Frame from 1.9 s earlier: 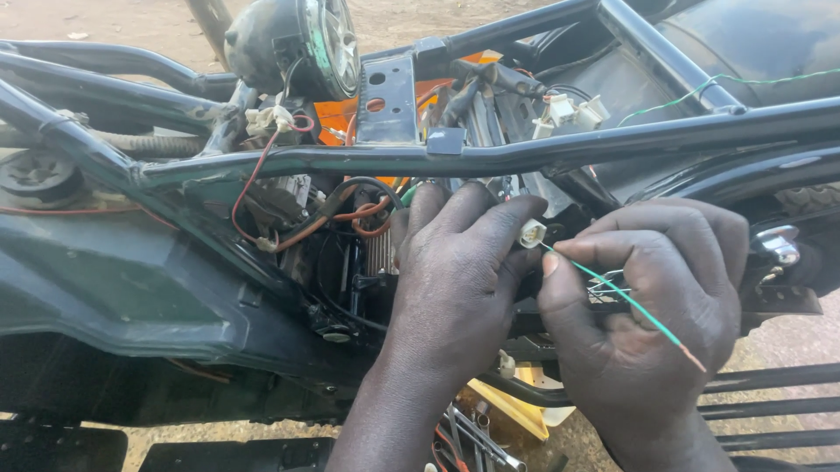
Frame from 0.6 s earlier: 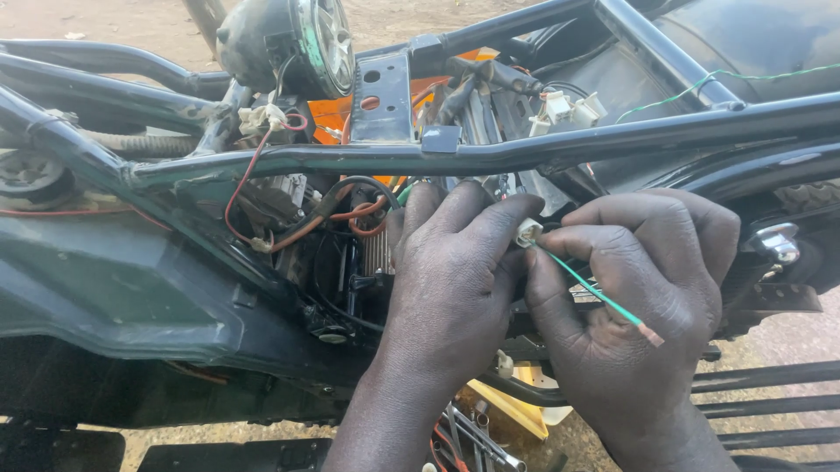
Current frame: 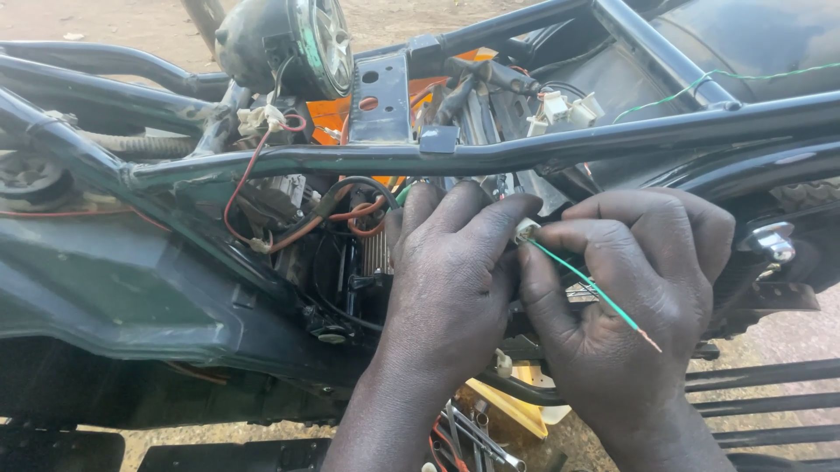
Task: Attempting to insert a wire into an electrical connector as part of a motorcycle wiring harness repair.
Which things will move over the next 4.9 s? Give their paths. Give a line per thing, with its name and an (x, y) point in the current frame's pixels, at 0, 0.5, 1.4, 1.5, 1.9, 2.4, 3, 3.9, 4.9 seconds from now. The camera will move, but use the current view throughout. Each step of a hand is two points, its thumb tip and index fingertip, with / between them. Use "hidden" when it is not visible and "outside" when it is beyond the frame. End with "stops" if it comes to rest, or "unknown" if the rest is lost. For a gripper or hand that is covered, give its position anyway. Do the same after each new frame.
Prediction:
short green wire with stripped ends: (597, 290) (601, 297) (598, 291) (597, 290) (616, 293) (611, 293) (609, 291) (605, 283) (602, 288)
left hand: (520, 248)/(536, 205) (518, 248)/(534, 205) (525, 250)/(534, 206) (525, 250)/(534, 206) (538, 250)/(534, 207) (537, 252)/(534, 207) (533, 252)/(534, 209) (533, 253)/(533, 206) (527, 251)/(535, 209)
right hand: (531, 234)/(539, 242) (532, 236)/(545, 260) (535, 237)/(547, 260) (535, 236)/(547, 257) (555, 237)/(562, 250) (546, 235)/(558, 245) (547, 237)/(556, 254) (545, 230)/(551, 241) (534, 230)/(548, 247)

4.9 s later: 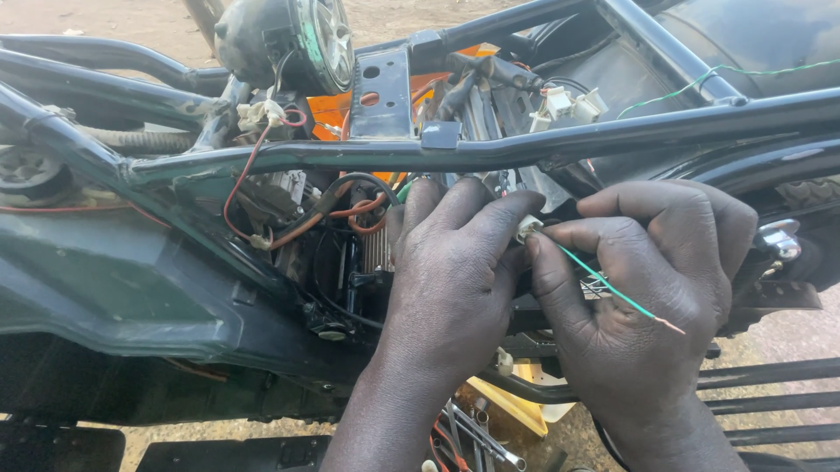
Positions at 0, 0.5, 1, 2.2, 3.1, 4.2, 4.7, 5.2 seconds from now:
short green wire with stripped ends: (606, 285) (608, 279) (630, 295) (604, 290) (597, 299) (610, 288) stops
right hand: (538, 226)/(551, 244) (545, 227)/(550, 238) (568, 236)/(571, 254) (535, 235)/(545, 248) (535, 240)/(542, 247) (547, 232)/(556, 235) (545, 229)/(551, 238) (543, 231)/(555, 228)

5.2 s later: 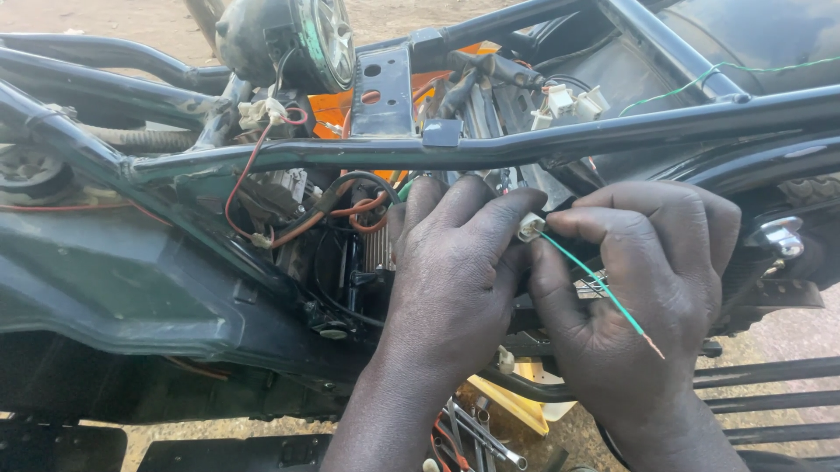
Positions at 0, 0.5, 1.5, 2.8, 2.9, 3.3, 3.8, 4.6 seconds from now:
short green wire with stripped ends: (605, 287) (608, 279) (735, 274) (667, 267) (649, 258) (648, 258) (609, 305) (577, 334)
round white plastic connector: (530, 227) (531, 228) (535, 225) (438, 220) stops
bunch of white multi-pin connectors: hidden hidden hidden (402, 208) (402, 208) (402, 208) (402, 208) (367, 213)
left hand: (529, 246)/(540, 201) (536, 244)/(541, 204) (545, 248)/(542, 195) (349, 308)/(373, 285) (363, 314)/(383, 300) (394, 234)/(386, 212) (364, 270)/(386, 201) (412, 230)/(408, 178)
right hand: (544, 229)/(556, 226) (544, 222)/(549, 228) (629, 216)/(645, 237) (576, 254)/(575, 263) (567, 250)/(566, 254) (566, 242)/(568, 243) (537, 283)/(542, 294) (506, 310)/(510, 321)

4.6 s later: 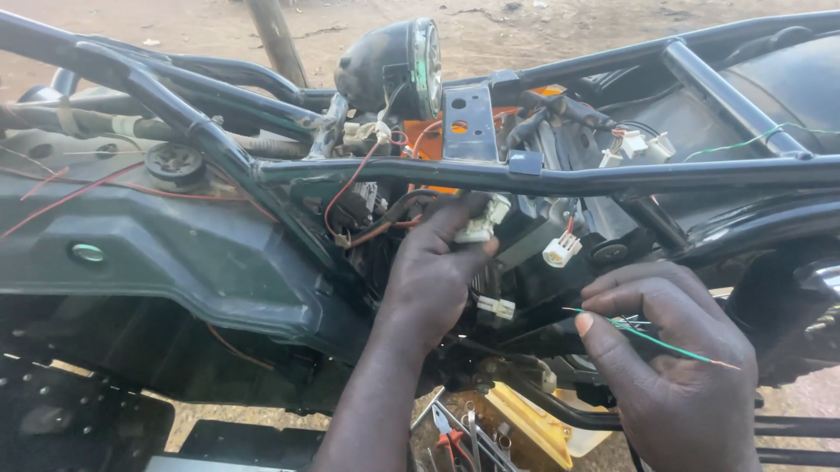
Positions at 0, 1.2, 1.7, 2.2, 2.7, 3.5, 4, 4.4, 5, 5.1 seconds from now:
short green wire with stripped ends: (651, 338) (610, 274) (598, 275) (589, 273) (568, 274) (589, 274) (605, 280) (602, 280) (591, 274) (590, 275)
bunch of white multi-pin connectors: (483, 220) (514, 217) (516, 220) (523, 224) stops
left hand: (495, 242)/(492, 198) (538, 242)/(529, 215) (537, 240)/(532, 223) (539, 244)/(534, 219) (538, 241)/(535, 219) (543, 246)/(534, 220) stops
right hand: (586, 313)/(589, 323) (566, 228)/(566, 232) (555, 232)/(556, 239) (540, 234)/(554, 252) (542, 241)/(564, 228) (556, 236)/(562, 249) (568, 245)/(574, 253) (568, 243)/(573, 255) (552, 236)/(564, 250) (549, 239)/(560, 249)

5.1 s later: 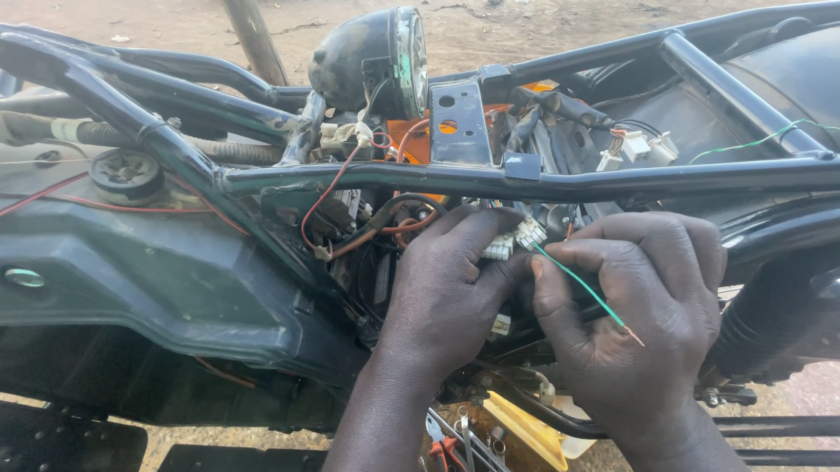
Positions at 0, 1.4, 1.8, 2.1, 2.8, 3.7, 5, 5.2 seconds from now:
short green wire with stripped ends: (591, 290) (610, 291) (607, 291) (599, 287) (592, 284) (585, 292) (611, 299) (608, 294)
right hand: (544, 249)/(555, 259) (564, 249)/(575, 260) (561, 252)/(570, 263) (554, 243)/(565, 259) (548, 241)/(558, 260) (543, 244)/(553, 257) (567, 249)/(577, 273) (565, 246)/(574, 266)

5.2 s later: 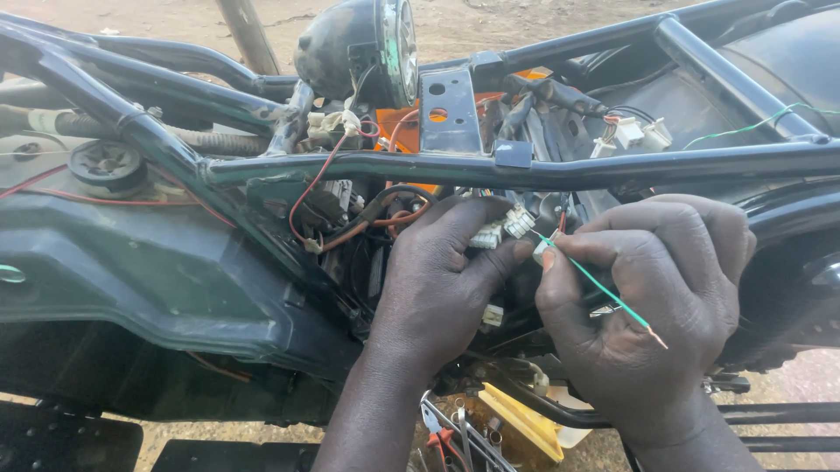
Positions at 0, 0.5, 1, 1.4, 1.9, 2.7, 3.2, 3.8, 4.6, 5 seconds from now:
short green wire with stripped ends: (600, 286) (592, 282) (575, 279) (581, 275) (578, 273) (577, 278) (607, 284) (605, 284) (591, 277) (577, 276)
right hand: (557, 237)/(566, 258) (551, 236)/(561, 255) (529, 236)/(550, 255) (538, 232)/(549, 247) (537, 233)/(547, 249) (535, 234)/(540, 246) (563, 240)/(571, 254) (562, 239)/(570, 253) (546, 234)/(557, 252) (542, 237)/(549, 235)

